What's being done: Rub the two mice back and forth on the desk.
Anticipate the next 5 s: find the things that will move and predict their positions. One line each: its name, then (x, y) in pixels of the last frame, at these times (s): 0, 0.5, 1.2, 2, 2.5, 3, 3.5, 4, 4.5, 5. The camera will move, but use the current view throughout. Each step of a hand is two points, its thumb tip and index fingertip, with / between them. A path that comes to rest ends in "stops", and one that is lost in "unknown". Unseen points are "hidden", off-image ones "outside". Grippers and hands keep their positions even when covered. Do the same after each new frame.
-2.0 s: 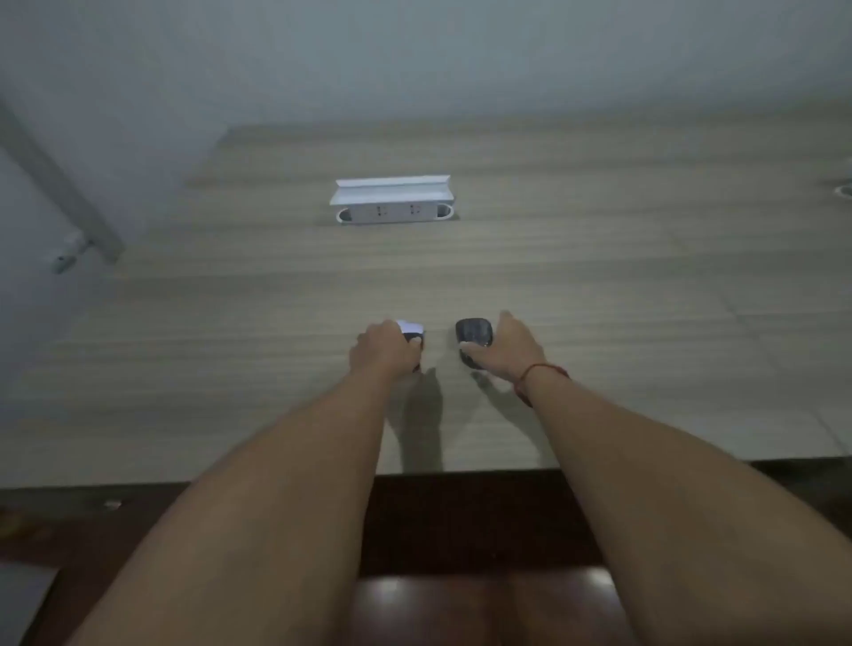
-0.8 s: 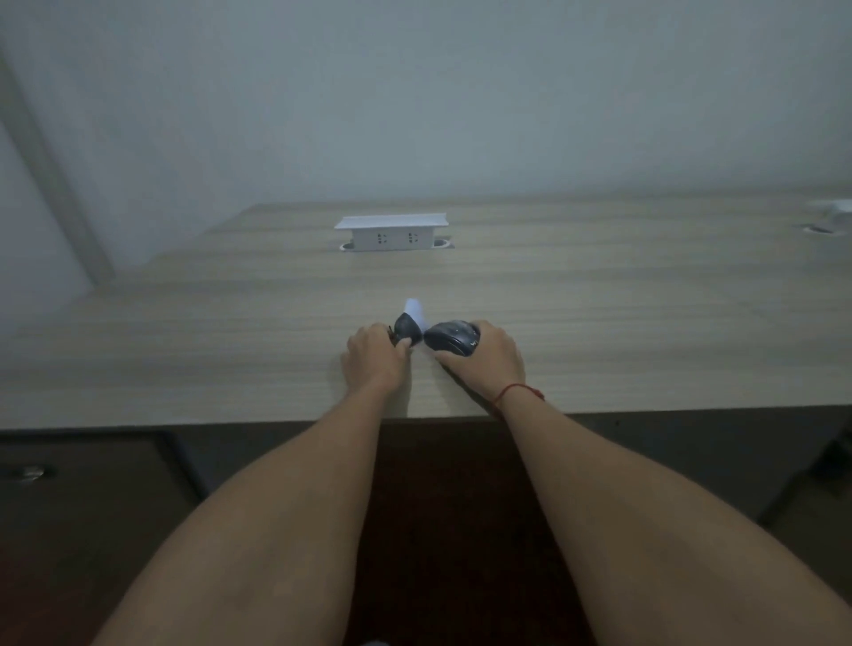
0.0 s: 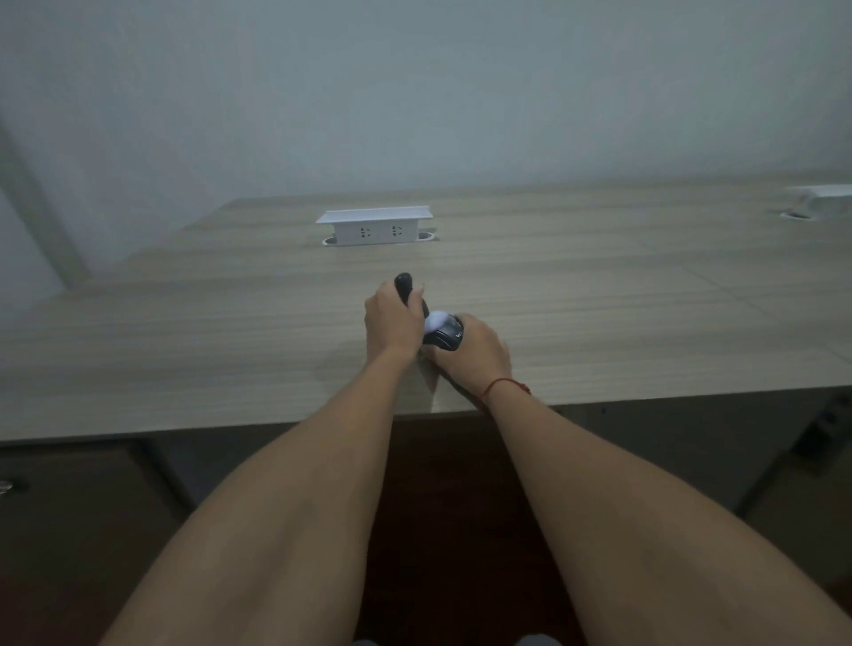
black brush with white bristles: (418, 304) (400, 311) (410, 304) (402, 319) (412, 305) (406, 311) (386, 315) (398, 311) (393, 304) (409, 301)
left hand: (417, 282)/(402, 299) (405, 300)/(386, 304) (412, 291)/(395, 299) (411, 303)/(393, 309) (418, 288)/(403, 297) (413, 297)/(396, 300) (388, 299)/(371, 303) (394, 293)/(377, 297) (396, 289)/(380, 294) (415, 293)/(401, 295)

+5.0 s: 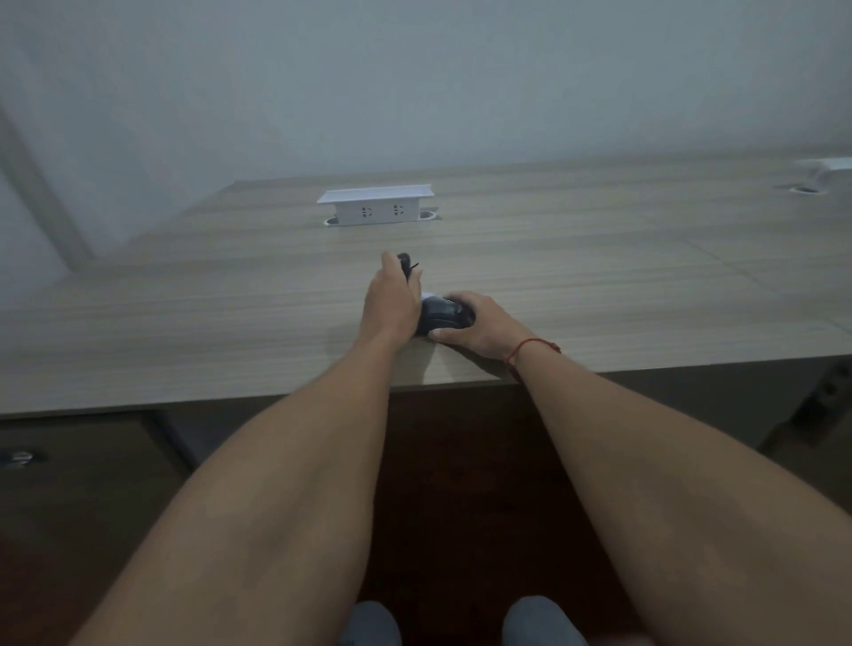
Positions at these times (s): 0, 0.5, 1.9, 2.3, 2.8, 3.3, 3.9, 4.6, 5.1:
black brush with white bristles: (410, 276) (391, 279) (401, 281) (401, 272) (406, 303) (407, 287) (400, 281) (417, 277) (399, 290)
left hand: (416, 266)/(403, 270) (398, 267)/(388, 272) (394, 254)/(385, 267) (399, 250)/(391, 264) (407, 278)/(395, 290) (407, 264)/(395, 278) (403, 262)/(392, 270) (418, 259)/(405, 268) (409, 280)/(388, 284)
right hand: (429, 335)/(438, 301) (431, 336)/(441, 302) (453, 292)/(452, 311) (449, 292)/(453, 288) (449, 293)/(447, 309) (428, 334)/(450, 305) stops

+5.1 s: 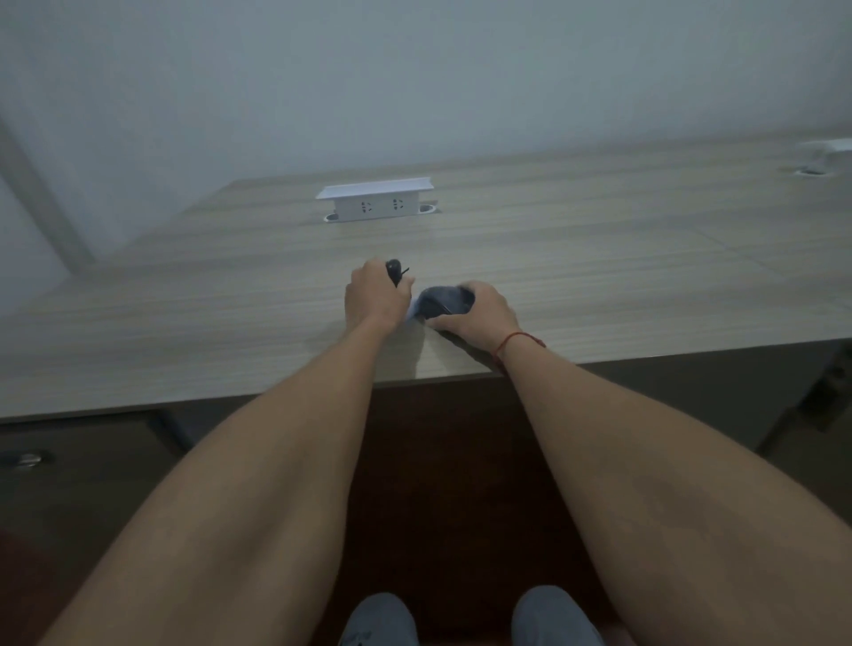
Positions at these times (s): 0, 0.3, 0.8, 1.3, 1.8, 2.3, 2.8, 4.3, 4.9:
black brush with white bristles: (401, 284) (425, 274) (410, 277) (408, 291) (416, 308) (418, 311) (403, 284) (400, 280) (419, 272)
left hand: (411, 273)/(390, 278) (432, 256)/(417, 267) (416, 261)/(404, 273) (416, 273)/(402, 283) (419, 288)/(407, 297) (422, 295)/(411, 298) (406, 268)/(392, 272) (387, 254)/(384, 270) (413, 245)/(400, 259)
right hand: (428, 321)/(454, 292) (426, 323)/(450, 296) (427, 323)/(453, 295) (439, 297)/(449, 296) (448, 288)/(462, 294) (450, 285)/(466, 290) (442, 292)/(449, 298) (443, 285)/(471, 298) (461, 282)/(446, 295)

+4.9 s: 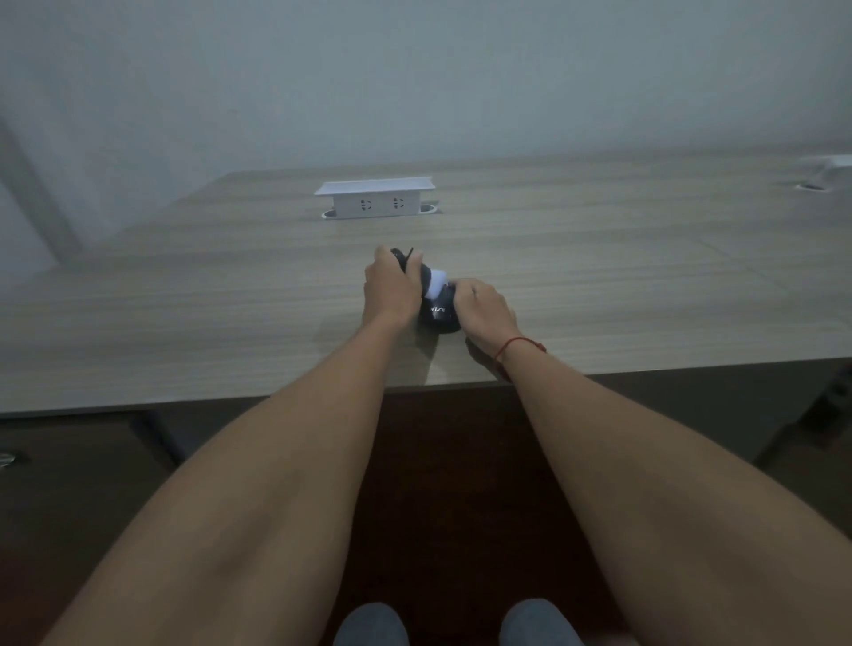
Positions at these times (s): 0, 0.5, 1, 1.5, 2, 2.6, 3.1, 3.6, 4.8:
black brush with white bristles: (421, 274) (431, 282) (410, 302) (418, 306) (428, 307) (431, 294) (421, 302) (426, 291) (411, 284)
left hand: (416, 247)/(402, 261) (433, 255)/(416, 272) (409, 274)/(392, 293) (410, 276)/(397, 288) (419, 277)/(409, 288) (417, 265)/(409, 277) (404, 276)/(396, 288) (420, 262)/(405, 274) (402, 261)/(390, 276)
right hand: (463, 286)/(447, 299) (470, 275)/(454, 303) (435, 290)/(447, 292) (463, 285)/(455, 304) stops

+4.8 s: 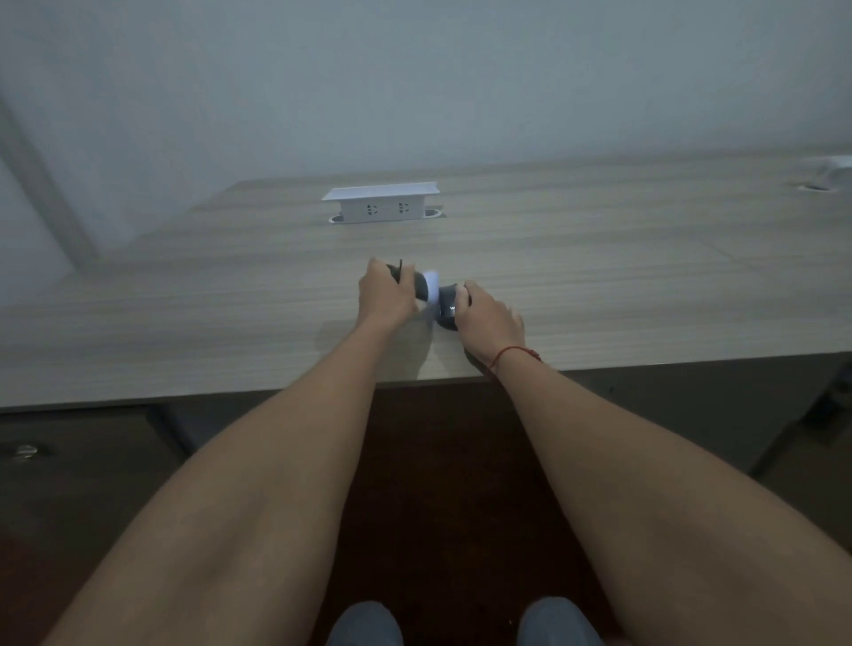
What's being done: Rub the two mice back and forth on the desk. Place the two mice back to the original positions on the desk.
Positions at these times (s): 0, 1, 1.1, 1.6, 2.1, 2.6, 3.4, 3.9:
black computer mouse: (450, 306) (458, 303) (459, 303) (458, 303) (460, 300) (461, 302) (459, 298) (462, 292)
black brush with white bristles: (415, 284) (442, 269) (440, 272) (453, 259) (443, 256) (438, 268) (393, 303) (400, 296)
left hand: (407, 261)/(395, 276) (449, 244)/(433, 262) (450, 250)/(432, 264) (463, 258)/(451, 270) (452, 252)/(437, 259) (448, 267)/(437, 272) (405, 297)/(379, 296) (415, 300)/(386, 304)
right hand: (469, 288)/(460, 305) (438, 303)/(454, 308) (440, 303)/(453, 307) (437, 305)/(454, 307) (441, 305)/(458, 307) (443, 305)/(457, 308) (448, 300)/(475, 291) (449, 298)/(466, 285)

